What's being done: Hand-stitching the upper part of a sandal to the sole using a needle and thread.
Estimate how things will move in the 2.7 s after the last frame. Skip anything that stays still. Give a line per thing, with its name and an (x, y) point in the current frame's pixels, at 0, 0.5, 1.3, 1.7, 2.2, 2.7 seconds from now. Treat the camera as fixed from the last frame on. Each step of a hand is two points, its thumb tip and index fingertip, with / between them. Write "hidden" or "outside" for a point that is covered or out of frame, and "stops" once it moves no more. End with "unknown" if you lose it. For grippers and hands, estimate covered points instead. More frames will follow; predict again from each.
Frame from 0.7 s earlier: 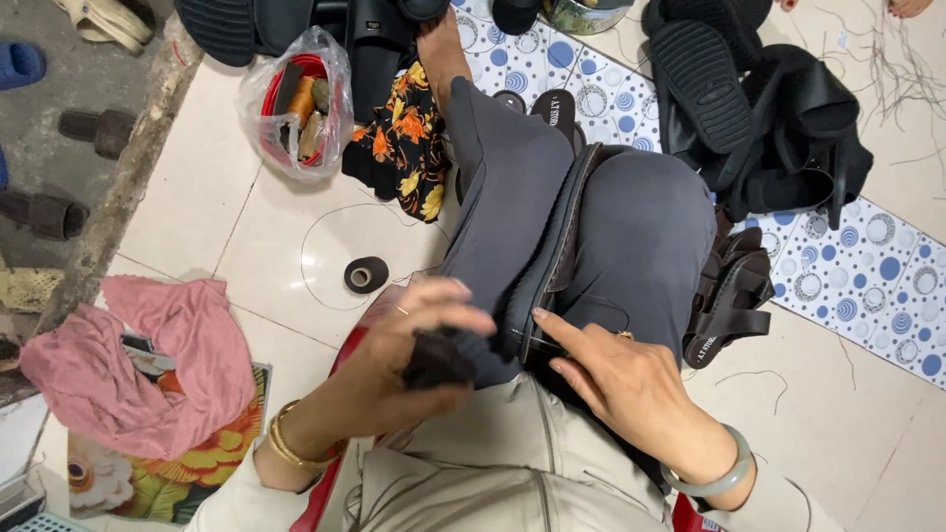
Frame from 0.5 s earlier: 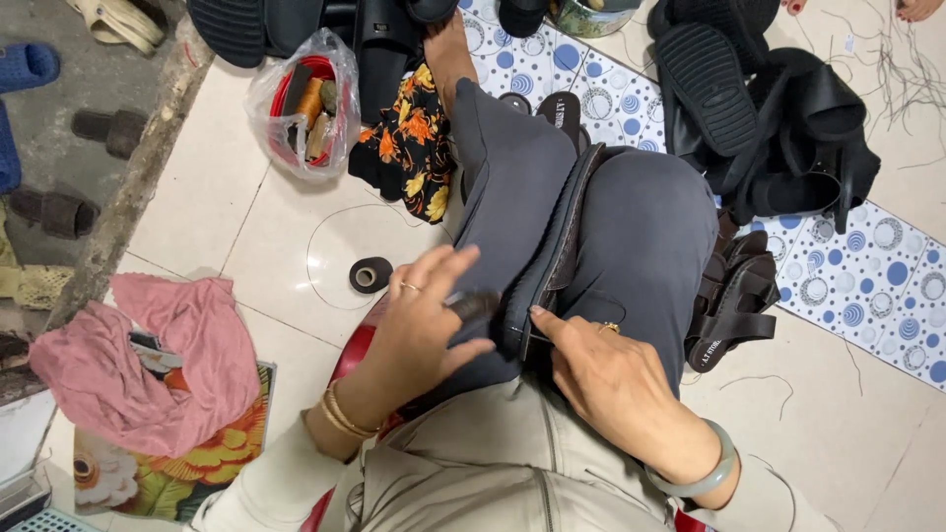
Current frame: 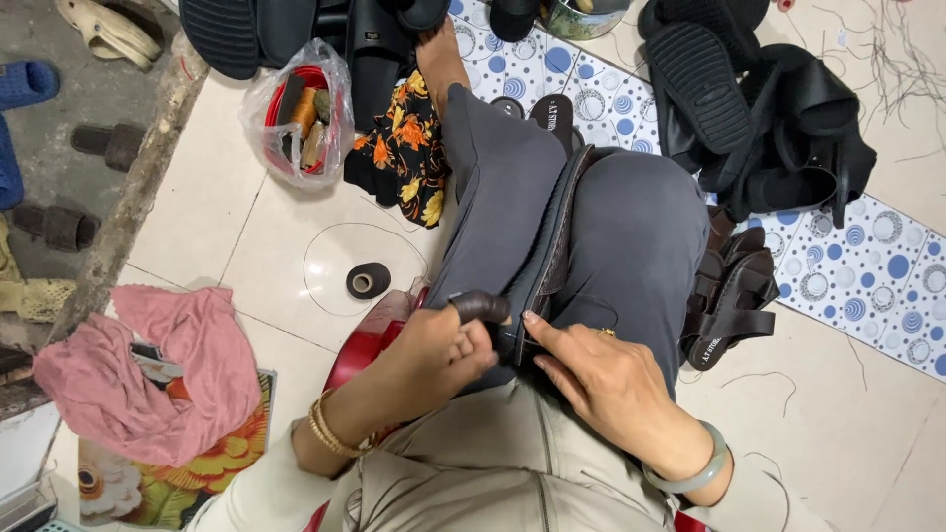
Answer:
metal sewing needle with thread: (522, 338) (522, 339) (661, 366) (640, 351) (536, 352) hidden
left hand: (488, 354)/(480, 359) (459, 422)/(485, 388) (527, 361)/(501, 291) (391, 369)/(408, 347) (527, 368)/(530, 290) (497, 396)/(456, 392)
right hand: (544, 355)/(531, 318) (543, 355)/(529, 316) (710, 388)/(665, 330) (668, 375)/(641, 369) (551, 361)/(532, 345) outside

